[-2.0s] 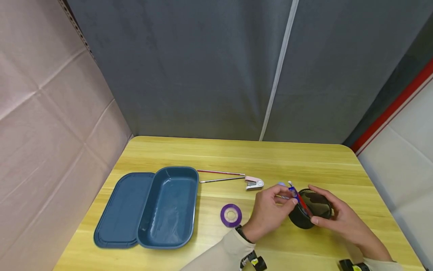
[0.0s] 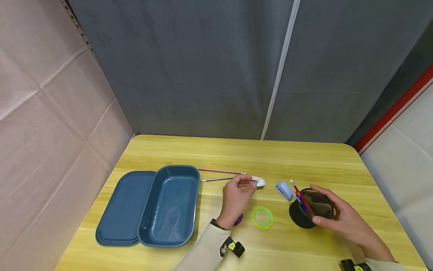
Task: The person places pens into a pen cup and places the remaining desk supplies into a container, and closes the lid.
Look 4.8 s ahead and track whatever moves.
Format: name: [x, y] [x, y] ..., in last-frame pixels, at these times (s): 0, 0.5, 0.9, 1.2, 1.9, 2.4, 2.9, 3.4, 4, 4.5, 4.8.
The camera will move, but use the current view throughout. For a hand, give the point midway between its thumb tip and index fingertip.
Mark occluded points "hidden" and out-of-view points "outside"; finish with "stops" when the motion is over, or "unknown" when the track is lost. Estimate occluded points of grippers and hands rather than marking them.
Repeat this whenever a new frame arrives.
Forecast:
left hand: [255, 183] [243, 178] [237, 172] [232, 168] [225, 167] [226, 165] [227, 169] [228, 169] [227, 166] stops

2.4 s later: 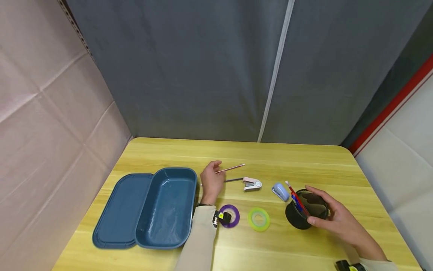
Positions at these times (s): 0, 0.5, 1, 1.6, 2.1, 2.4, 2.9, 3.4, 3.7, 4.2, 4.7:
red pencil with eraser: [221, 171] [222, 173] [226, 173] [225, 170] [223, 168] [224, 167] [228, 163] [229, 161] [228, 162] [230, 161] [234, 163]
left hand: [223, 167] [224, 170] [225, 171] [224, 168] [226, 168] [226, 166] [229, 164] [229, 162] [229, 161] [232, 162] [236, 164]

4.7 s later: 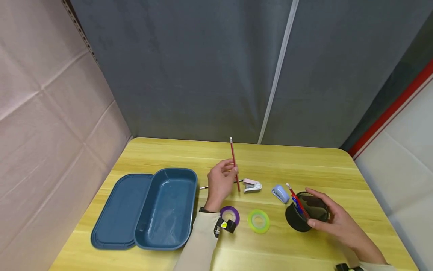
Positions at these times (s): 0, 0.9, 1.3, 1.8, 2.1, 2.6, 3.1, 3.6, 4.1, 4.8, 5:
red pencil with eraser: [235, 164] [254, 165] [271, 172] [289, 186] [293, 194] [300, 206] stops
black pencil with eraser: [206, 187] [206, 187] [206, 187] [206, 187] [206, 187] [206, 187] [206, 187] [206, 187] [206, 187] [224, 182] [224, 182]
left hand: [237, 165] [257, 166] [275, 174] [292, 188] [296, 194] [298, 200] [291, 194] [270, 185] [247, 177] [240, 178] [240, 177]

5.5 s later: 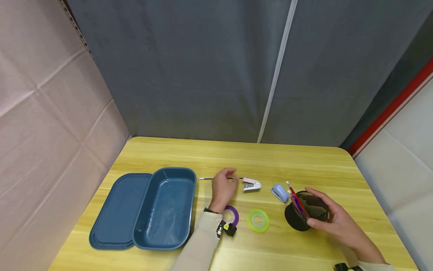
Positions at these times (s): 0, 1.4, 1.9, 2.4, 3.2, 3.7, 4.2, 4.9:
black pencil with eraser: [222, 178] [223, 171] [223, 170] [223, 169] [222, 171] [221, 172] [219, 172] [218, 168]
left hand: [237, 174] [212, 170] [215, 166] [216, 162] [211, 161] [211, 163] [208, 162] [212, 160]

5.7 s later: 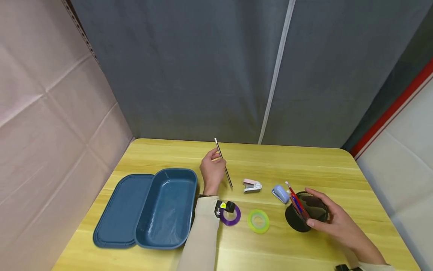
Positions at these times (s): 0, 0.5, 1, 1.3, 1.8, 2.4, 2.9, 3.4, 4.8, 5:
black pencil with eraser: [223, 163] [234, 163] [245, 168] [255, 172] [275, 180] [293, 192] [296, 197] [300, 205] stops
left hand: [220, 155] [233, 157] [246, 161] [257, 167] [276, 176] [292, 185] [294, 191] [296, 189] [266, 182] [258, 181]
right hand: [309, 205] [309, 205] [309, 205] [309, 205] [309, 205] [309, 204] [308, 204] [308, 204] [314, 199] [315, 198]

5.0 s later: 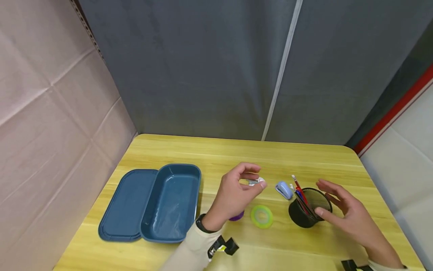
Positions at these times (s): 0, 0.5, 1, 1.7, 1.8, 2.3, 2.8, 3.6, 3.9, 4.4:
left hand: [264, 177] [237, 173] [197, 175] [154, 182] [151, 183] [148, 193] [152, 195] stops
right hand: [320, 195] [316, 195] [302, 205] [269, 212] [266, 212] [263, 214] [262, 219] [261, 220] [264, 220] [263, 210]

